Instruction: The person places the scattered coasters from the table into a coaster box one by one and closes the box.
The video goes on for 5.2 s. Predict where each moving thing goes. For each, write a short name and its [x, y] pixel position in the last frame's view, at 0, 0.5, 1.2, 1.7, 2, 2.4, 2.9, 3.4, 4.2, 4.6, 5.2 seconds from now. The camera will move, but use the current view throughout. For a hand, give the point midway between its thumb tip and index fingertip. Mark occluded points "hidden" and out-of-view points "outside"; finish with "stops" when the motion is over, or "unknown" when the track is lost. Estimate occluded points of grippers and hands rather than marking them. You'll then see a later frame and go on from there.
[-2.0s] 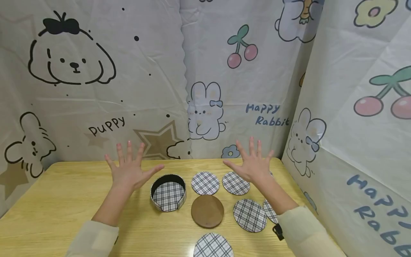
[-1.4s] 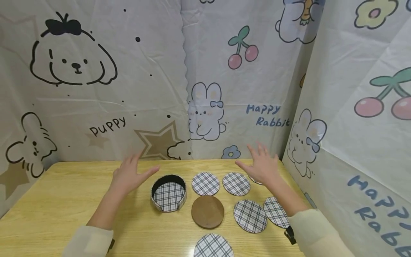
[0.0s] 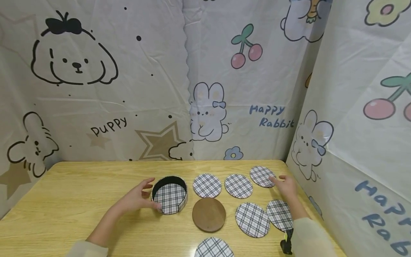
round plaid coaster: [263, 176] [263, 176] [264, 177] [266, 177] [267, 175] [265, 173] [256, 171] [244, 173] [226, 176] [217, 179] [201, 186]
right hand: [273, 176] [270, 177] [270, 179] [274, 177] [275, 173] [274, 170] [265, 166] [256, 168] [238, 170] [229, 171] [213, 175]

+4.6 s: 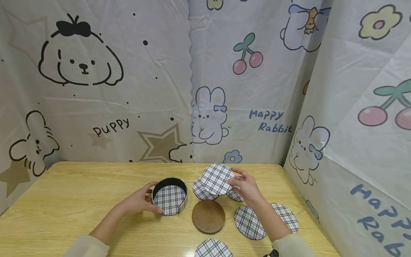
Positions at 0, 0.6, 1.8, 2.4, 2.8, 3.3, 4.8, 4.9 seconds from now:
round plaid coaster: [218, 179] [203, 185] [176, 191] [171, 193] stops
right hand: [228, 173] [213, 176] [187, 181] [182, 182] [179, 183] stops

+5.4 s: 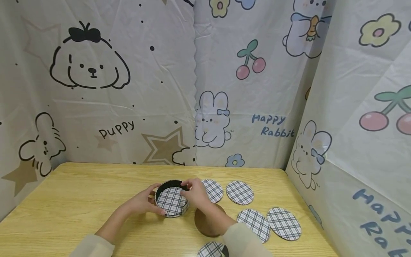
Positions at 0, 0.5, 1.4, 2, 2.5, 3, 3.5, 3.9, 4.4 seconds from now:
right hand: [181, 187] [197, 184] [248, 194] [274, 207] [279, 210] [280, 212] [280, 213] [281, 212] [283, 206]

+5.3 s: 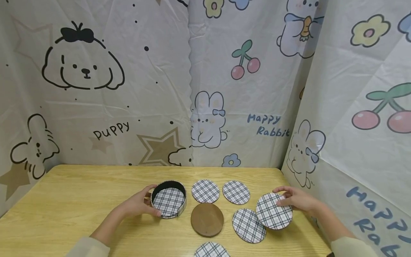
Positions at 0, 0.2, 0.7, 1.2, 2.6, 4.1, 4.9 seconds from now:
round plaid coaster: [274, 211] [269, 208] [254, 203] [241, 201] [200, 192] [170, 195] [167, 196]
right hand: [272, 195] [268, 193] [255, 189] [243, 187] [204, 179] [178, 181] [174, 183]

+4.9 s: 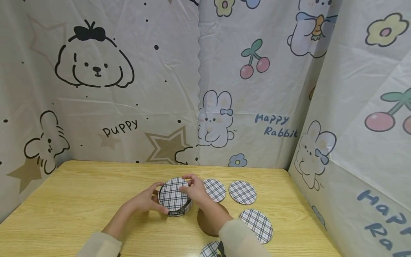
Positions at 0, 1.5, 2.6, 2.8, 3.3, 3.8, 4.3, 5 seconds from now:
right hand: [181, 181] [182, 183] [199, 179] [206, 179] [227, 179] [244, 181] [254, 185] [252, 188]

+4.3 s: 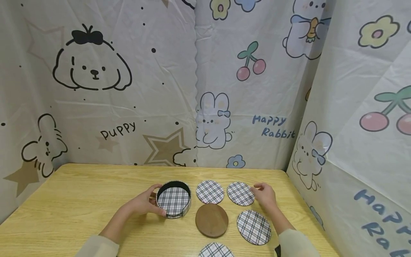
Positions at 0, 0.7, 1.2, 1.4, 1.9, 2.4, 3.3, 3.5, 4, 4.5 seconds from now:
round plaid coaster: [241, 193] [241, 194] [241, 194] [241, 194] [242, 192] [242, 189] [233, 185] [229, 185] [219, 187] [208, 190]
right hand: [252, 186] [250, 189] [248, 191] [249, 190] [251, 188] [250, 183] [241, 178] [239, 177] [228, 179] [217, 179]

